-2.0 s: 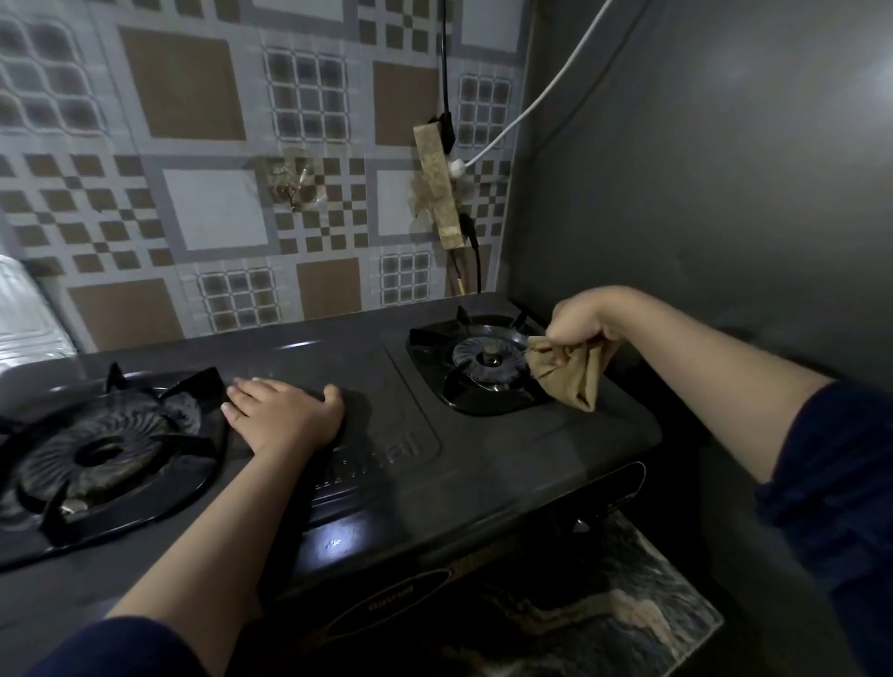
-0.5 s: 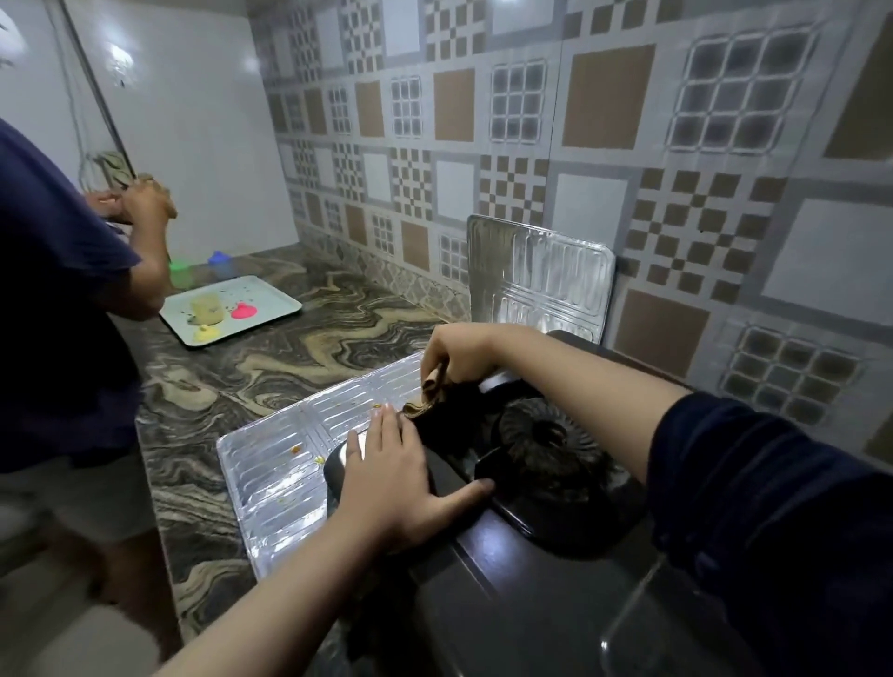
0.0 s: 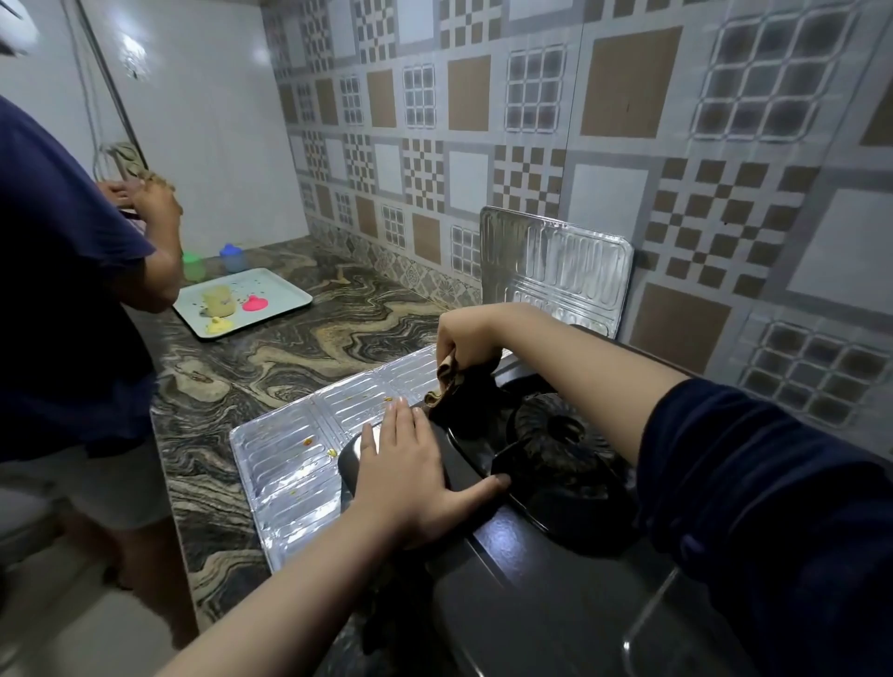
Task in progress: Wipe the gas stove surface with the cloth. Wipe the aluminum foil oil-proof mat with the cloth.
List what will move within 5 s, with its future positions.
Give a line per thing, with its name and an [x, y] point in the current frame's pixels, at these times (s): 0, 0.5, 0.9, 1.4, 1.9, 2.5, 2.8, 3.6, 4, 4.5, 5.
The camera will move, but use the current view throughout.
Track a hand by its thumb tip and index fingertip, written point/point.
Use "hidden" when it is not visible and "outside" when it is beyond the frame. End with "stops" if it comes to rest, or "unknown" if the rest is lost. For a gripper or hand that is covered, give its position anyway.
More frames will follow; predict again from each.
tan cleaning cloth: [458, 387] [527, 349] [539, 349] [606, 353] [659, 380] [780, 412] [606, 405] [292, 304] [306, 369] [244, 405] [261, 434]
folding aluminum foil mat: [407, 380] [407, 380] [407, 380] [407, 380] [407, 380] [407, 380] [407, 380] [407, 380] [426, 400] [429, 405] [420, 402]
left hand: [504, 480]/[416, 399] [511, 482]/[420, 398] [505, 481]/[420, 398] [502, 479]/[416, 397] [507, 481]/[419, 401] [511, 481]/[416, 402] [506, 458]/[453, 429] [290, 283]/[295, 291] [276, 377]/[259, 393] [260, 466]/[233, 421] [248, 479]/[230, 410]
right hand: [460, 358]/[447, 376] [538, 329]/[532, 346] [539, 338]/[541, 338] [594, 344]/[604, 350] [646, 369]/[642, 373] [754, 404]/[763, 404] [613, 383]/[595, 373] [265, 335]/[282, 297] [299, 366]/[311, 367] [268, 396]/[251, 379] [287, 433]/[257, 418]

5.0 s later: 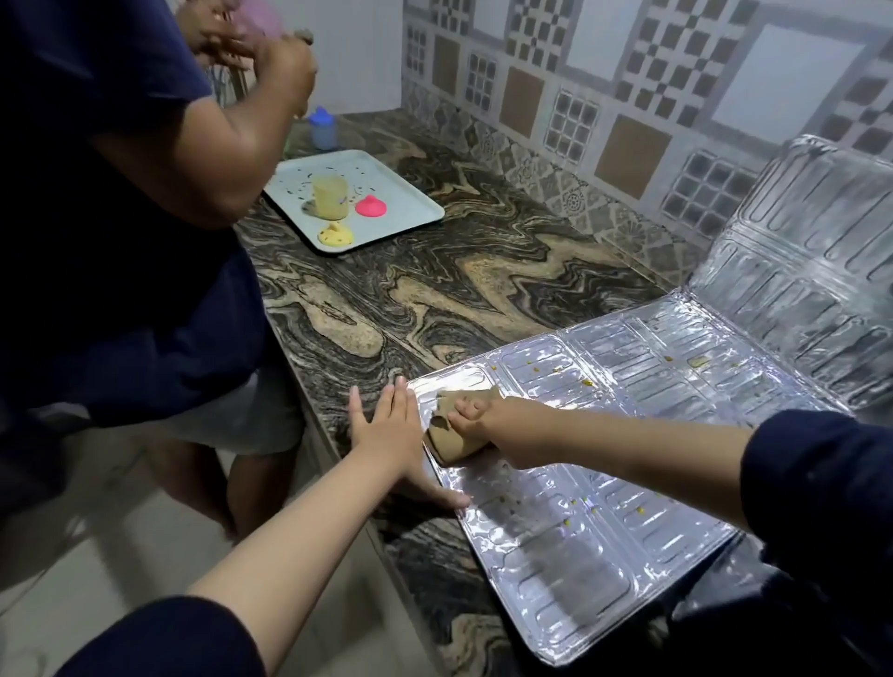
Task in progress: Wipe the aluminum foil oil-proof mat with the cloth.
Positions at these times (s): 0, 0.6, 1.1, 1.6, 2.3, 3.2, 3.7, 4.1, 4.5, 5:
tan cleaning cloth: [458, 427] [522, 556] [592, 620] [443, 337] [472, 457] [597, 625] [505, 342] [446, 359] [489, 429] [594, 550]
folding aluminum foil mat: [656, 412] [645, 423] [637, 425] [628, 425] [613, 417] [623, 432] [581, 404] [589, 402] [583, 400] [572, 404]
left hand: [470, 503]/[406, 382] [475, 506]/[403, 383] [473, 517]/[398, 388] [449, 532]/[400, 397] [450, 546]/[401, 403] [451, 547]/[401, 406] [440, 511]/[375, 388] [480, 530]/[425, 399] stops
right hand: [497, 434]/[446, 402] [576, 541]/[521, 551] [623, 600]/[578, 612] [465, 340]/[443, 320] [526, 465]/[471, 439] [634, 594]/[604, 610] [529, 337]/[509, 342] [484, 391]/[447, 344] [548, 434]/[476, 413] [659, 529]/[584, 550]

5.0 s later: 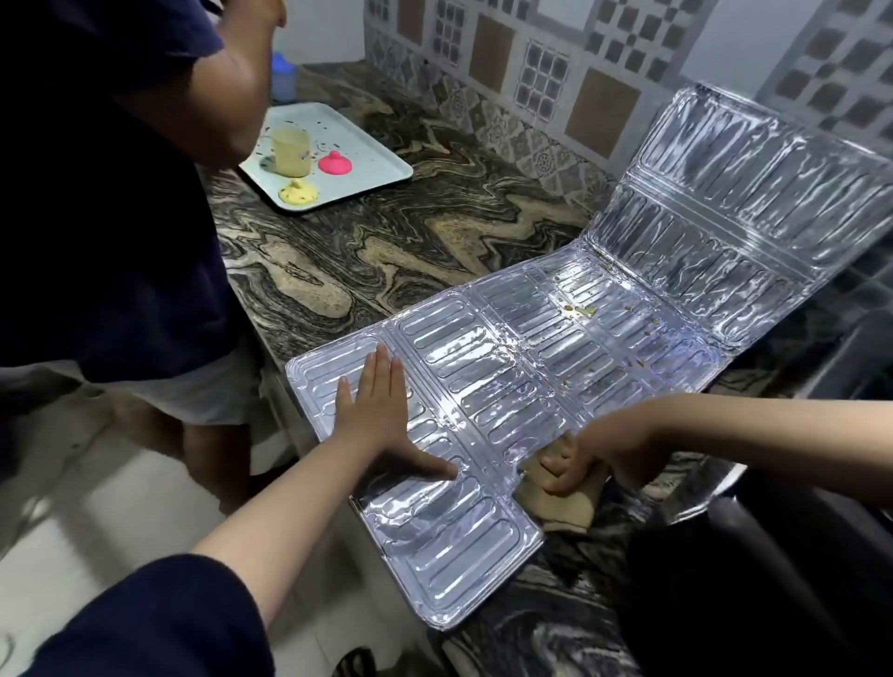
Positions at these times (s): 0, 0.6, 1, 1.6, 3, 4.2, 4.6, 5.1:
tan cleaning cloth: [561, 493] [547, 350] [422, 310] [475, 386] [506, 312] [512, 413] [565, 458] [603, 455]
folding aluminum foil mat: [541, 360] [530, 377] [526, 379] [513, 387] [486, 408] [477, 403] stops
left hand: [458, 478]/[394, 356] [416, 495]/[359, 363] [451, 470]/[392, 347] [456, 469]/[387, 347] [463, 462]/[399, 344] [483, 462]/[409, 348] stops
right hand: [621, 470]/[551, 493] [587, 351]/[547, 356] [463, 321]/[422, 288] [521, 402]/[466, 377] [516, 313]/[505, 315] [573, 409]/[497, 412] [617, 439]/[556, 459] [635, 415]/[634, 439]

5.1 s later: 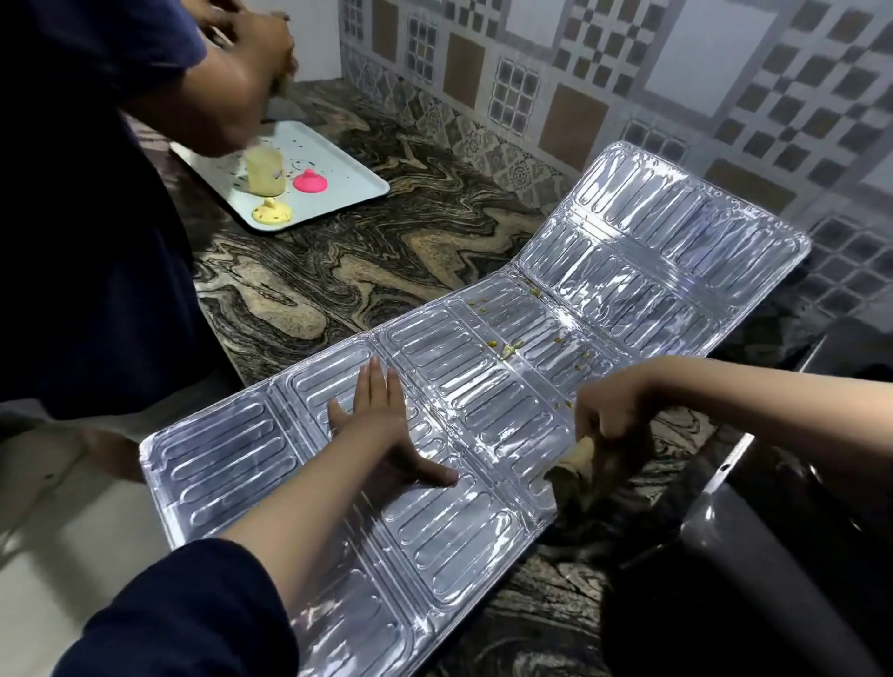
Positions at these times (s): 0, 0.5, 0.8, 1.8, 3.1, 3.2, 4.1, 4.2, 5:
tan cleaning cloth: [580, 472] [462, 303] [420, 323] [506, 420] [514, 349] [466, 311] [406, 333] [407, 334] [526, 441]
folding aluminum foil mat: [458, 422] [430, 447] [425, 450] [427, 449] [379, 476] [371, 479] [360, 479] stops
left hand: [460, 486]/[386, 369] [426, 497]/[362, 378] [452, 478]/[402, 359] [456, 476]/[399, 360] [413, 505]/[357, 379] [404, 513]/[350, 384] [452, 476]/[385, 362] [456, 475]/[386, 362] [460, 470]/[382, 360]
right hand: [611, 430]/[610, 455] [488, 310]/[458, 304] [468, 349]/[417, 308] [561, 424]/[497, 418] [543, 332]/[502, 344] [497, 315]/[458, 301] [438, 347]/[410, 316] [442, 349]/[408, 314] [573, 455]/[518, 444]

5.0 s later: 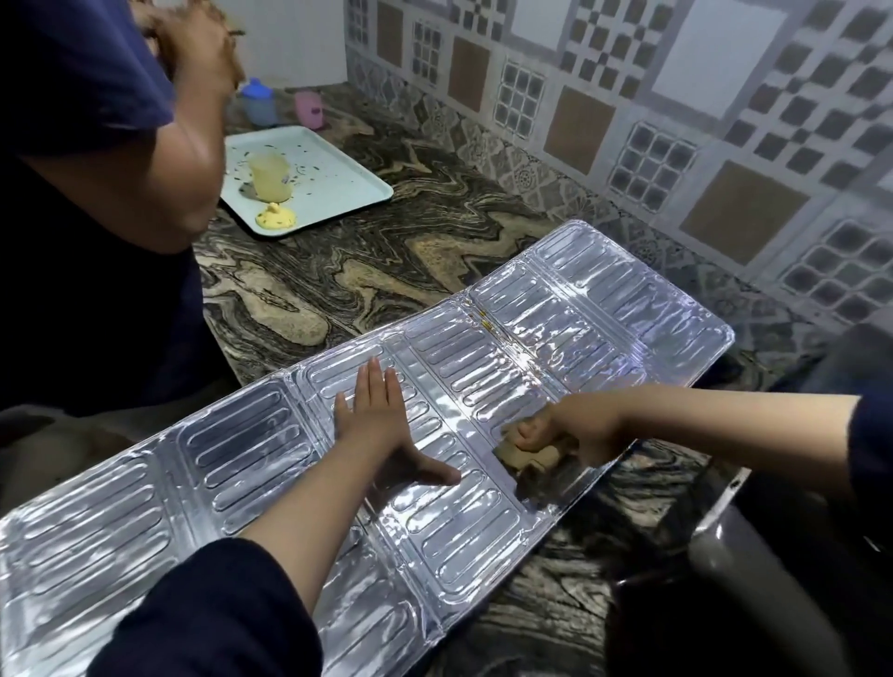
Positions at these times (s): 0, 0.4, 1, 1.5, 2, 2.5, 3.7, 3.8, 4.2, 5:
tan cleaning cloth: [530, 451] [585, 499] [562, 374] [426, 330] [423, 326] [446, 341] [589, 480] [592, 486] [620, 473] [423, 351]
folding aluminum foil mat: [360, 489] [357, 487] [337, 506] [310, 528] [320, 521] [312, 525] [313, 532] [313, 532] [316, 532] [243, 565]
left hand: [462, 481]/[384, 367] [467, 481]/[385, 368] [443, 502]/[367, 381] [416, 528]/[350, 394] [469, 462]/[414, 359] [465, 462]/[417, 362] [466, 462]/[415, 360] [466, 461]/[416, 359] [465, 463]/[417, 360] [410, 500]/[378, 383]
right hand: [578, 466]/[522, 453] [634, 488]/[629, 507] [580, 367]/[559, 380] [458, 333]/[423, 310] [462, 338]/[419, 304] [477, 355]/[443, 330] [630, 457]/[620, 474] [634, 461]/[628, 480] [631, 453]/[634, 468] [453, 363]/[418, 339]

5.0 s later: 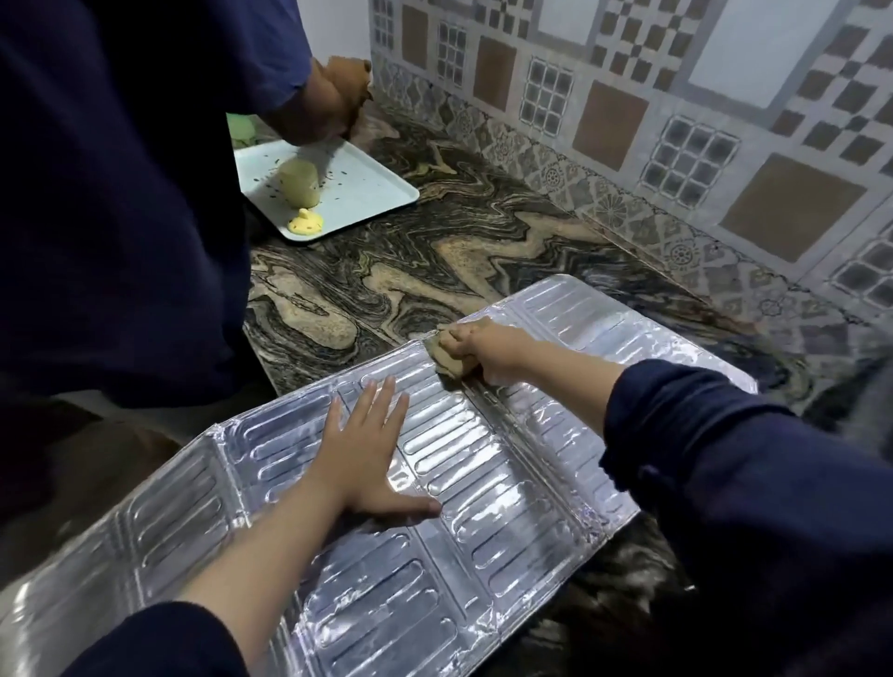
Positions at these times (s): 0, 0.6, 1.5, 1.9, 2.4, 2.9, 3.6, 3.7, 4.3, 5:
tan cleaning cloth: [449, 355] [458, 349] [493, 368] [581, 463] [661, 474] [481, 321] [464, 336] [468, 341] [596, 472] [520, 352]
folding aluminum foil mat: [276, 565] [274, 553] [277, 556] [270, 561] [273, 556] [210, 589] [219, 570] stops
left hand: [439, 506]/[405, 387] [482, 437]/[426, 362] [484, 440]/[426, 362] [487, 443]/[426, 363] [487, 443]/[429, 361] [437, 472]/[391, 381] [510, 449]/[444, 369] stops
right hand: [480, 367]/[444, 342] [499, 357]/[442, 331] [532, 382]/[481, 364] [627, 465]/[564, 464] [670, 447]/[664, 468] [505, 324]/[468, 314] [497, 351]/[462, 325] [504, 357]/[460, 329] [648, 477]/[596, 485] [541, 359]/[511, 371]

